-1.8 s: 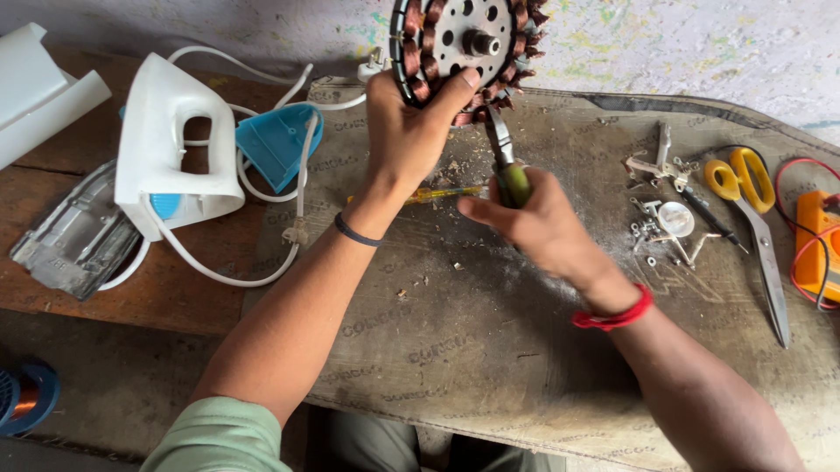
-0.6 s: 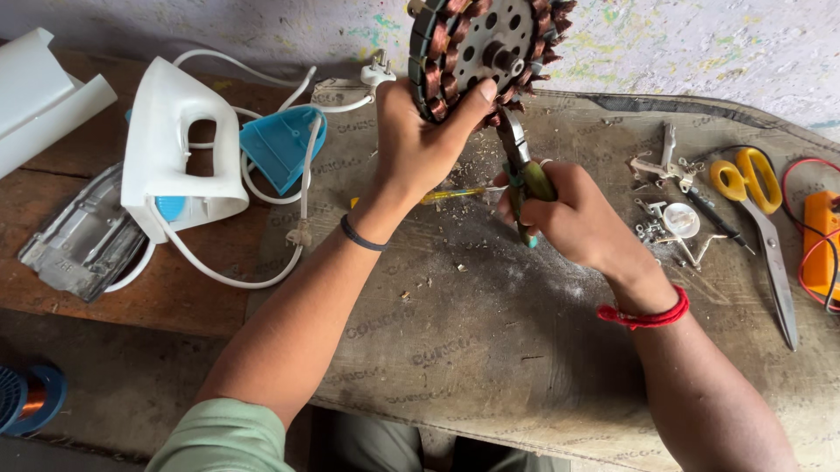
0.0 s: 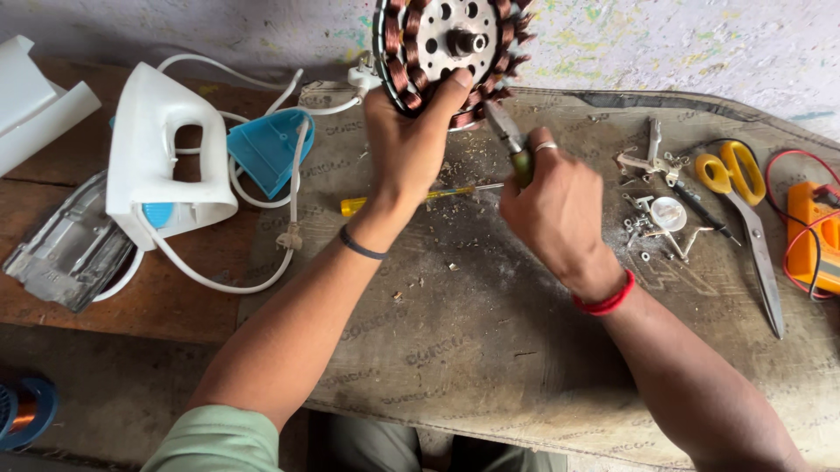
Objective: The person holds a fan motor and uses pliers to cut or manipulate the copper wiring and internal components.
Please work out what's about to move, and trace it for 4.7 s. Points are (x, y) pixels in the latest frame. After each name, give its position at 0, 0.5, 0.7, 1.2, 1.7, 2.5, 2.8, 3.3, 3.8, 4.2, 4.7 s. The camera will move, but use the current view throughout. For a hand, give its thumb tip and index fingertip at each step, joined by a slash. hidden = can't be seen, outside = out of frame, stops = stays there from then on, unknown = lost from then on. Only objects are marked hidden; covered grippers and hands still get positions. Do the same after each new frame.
fan motor stator with copper coils: (453, 39) (433, 37) (422, 36) (415, 25) (433, 41) (435, 34) (456, 41) (472, 56) (459, 39) (446, 28) (457, 36)
green-handled cutting pliers: (516, 151) (513, 140) (503, 145) (511, 131) (509, 158) (518, 156) (520, 162) (539, 189) (522, 210) (509, 194) (512, 185)
left hand: (460, 76)/(461, 73) (444, 68)/(443, 57) (434, 66)/(438, 64) (428, 59)/(432, 61) (441, 79)/(446, 66) (444, 68)/(449, 55) (460, 84)/(461, 75) (464, 97)/(469, 75) (461, 77)/(470, 52) (449, 66)/(465, 46) (462, 78)/(464, 54)
right hand: (521, 162)/(528, 163) (524, 168)/(530, 129) (519, 198)/(524, 132) (529, 155)/(523, 112) (521, 210)/(491, 167) (535, 209)/(502, 178) (537, 212)/(507, 187) (566, 229)/(509, 201) (562, 258)/(476, 223) (550, 233)/(466, 198) (551, 227)/(468, 192)

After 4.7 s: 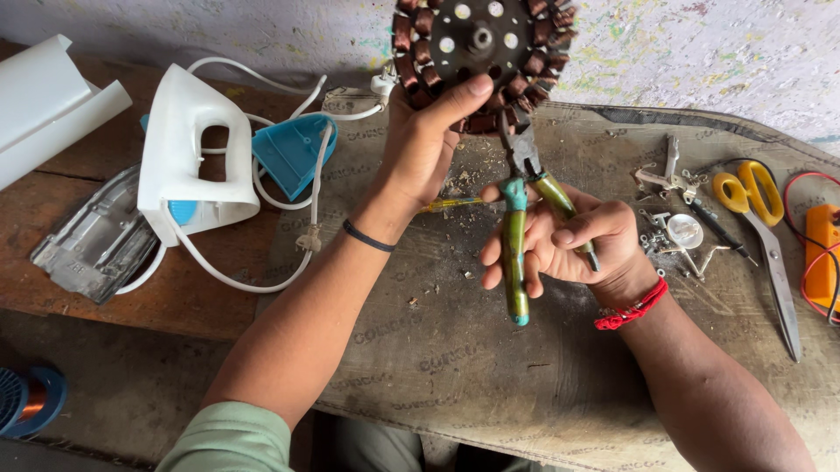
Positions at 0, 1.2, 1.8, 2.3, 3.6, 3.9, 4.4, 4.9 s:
fan motor stator with copper coils: (482, 46) (459, 81) (480, 120) (482, 121) (484, 121) (483, 124) (481, 131) (476, 113)
green-handled cutting pliers: (530, 194) (523, 206) (614, 123) (608, 130) (587, 139) (586, 139) (587, 140) (591, 144)
left hand: (485, 87)/(487, 64) (466, 98)/(471, 92) (485, 139)/(467, 165) (483, 106)/(454, 147) (482, 132)/(469, 159) (481, 140)/(462, 162) (489, 161)/(473, 151) (481, 148)/(479, 140)
right hand: (568, 237)/(485, 199) (551, 247)/(508, 215) (592, 166)/(598, 117) (587, 170)/(592, 125) (572, 178)/(569, 137) (572, 179)/(568, 140) (573, 178)/(571, 134) (581, 171)/(584, 130)

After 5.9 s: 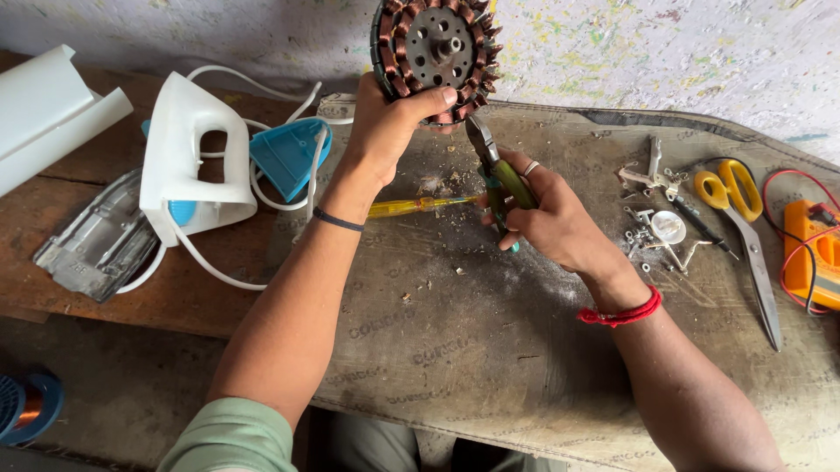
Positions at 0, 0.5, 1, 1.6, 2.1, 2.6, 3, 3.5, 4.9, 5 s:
fan motor stator with copper coils: (434, 51) (440, 53) (439, 50) (447, 52) (443, 41) (445, 44) (448, 51) (454, 54) (460, 63) (461, 63)
green-handled cutting pliers: (497, 176) (499, 176) (500, 175) (502, 179) (502, 168) (508, 173) (505, 179) (503, 185) stops
left hand: (452, 93)/(449, 92) (454, 98)/(453, 94) (455, 95)/(451, 95) (459, 101)/(454, 99) (457, 84)/(453, 69) (460, 89)/(460, 83) (464, 93)/(458, 92) (466, 97)/(464, 98) (468, 103)/(463, 115) (471, 105)/(467, 119)
right hand: (511, 221)/(492, 152) (508, 218)/(488, 162) (512, 217)/(488, 185) (512, 219)/(495, 208) (461, 213)/(497, 214) (511, 214)/(489, 187) (514, 217)/(487, 194) (470, 226)/(493, 221) (504, 222)/(486, 216) (482, 216)/(487, 219)

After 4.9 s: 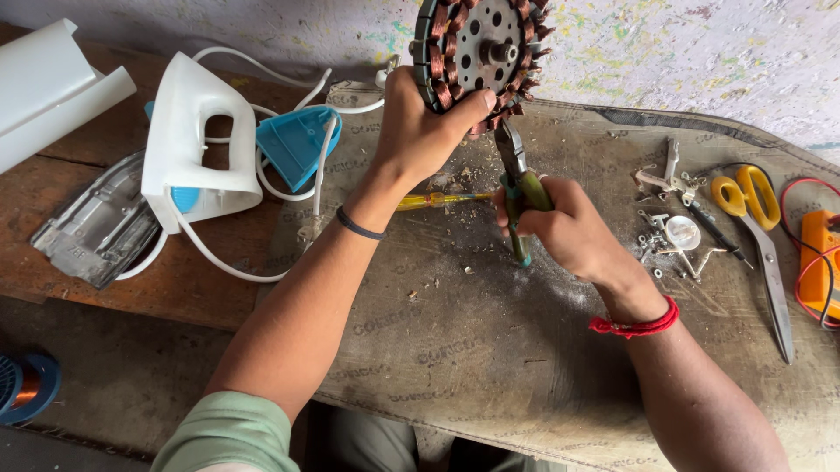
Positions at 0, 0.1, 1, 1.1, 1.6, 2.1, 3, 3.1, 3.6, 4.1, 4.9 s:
left hand: (489, 94)/(482, 106) (492, 96)/(486, 110) (486, 81)/(483, 90) (486, 85)/(484, 91) (493, 101)/(477, 114) (492, 93)/(487, 106) (485, 84)/(485, 84) (483, 83)/(484, 86) (485, 87)/(482, 95) (493, 97)/(485, 112) (494, 90)/(491, 89)
right hand: (517, 220)/(499, 213) (495, 213)/(500, 216) (518, 216)/(494, 188) (525, 218)/(498, 195) (528, 220)/(505, 206) (527, 223)/(504, 210) (472, 214)/(503, 218) (485, 201)/(508, 202) (526, 215)/(497, 193) (523, 219)/(501, 210) (477, 213)/(497, 205)

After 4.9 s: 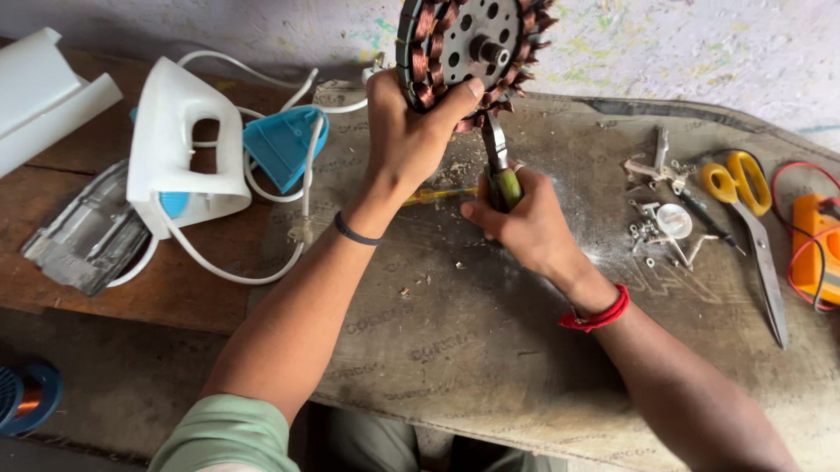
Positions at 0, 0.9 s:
fan motor stator with copper coils: (474, 43) (444, 36)
left hand: (473, 87)/(471, 86) (449, 74)/(451, 78)
right hand: (465, 211)/(484, 202) (508, 219)/(478, 191)

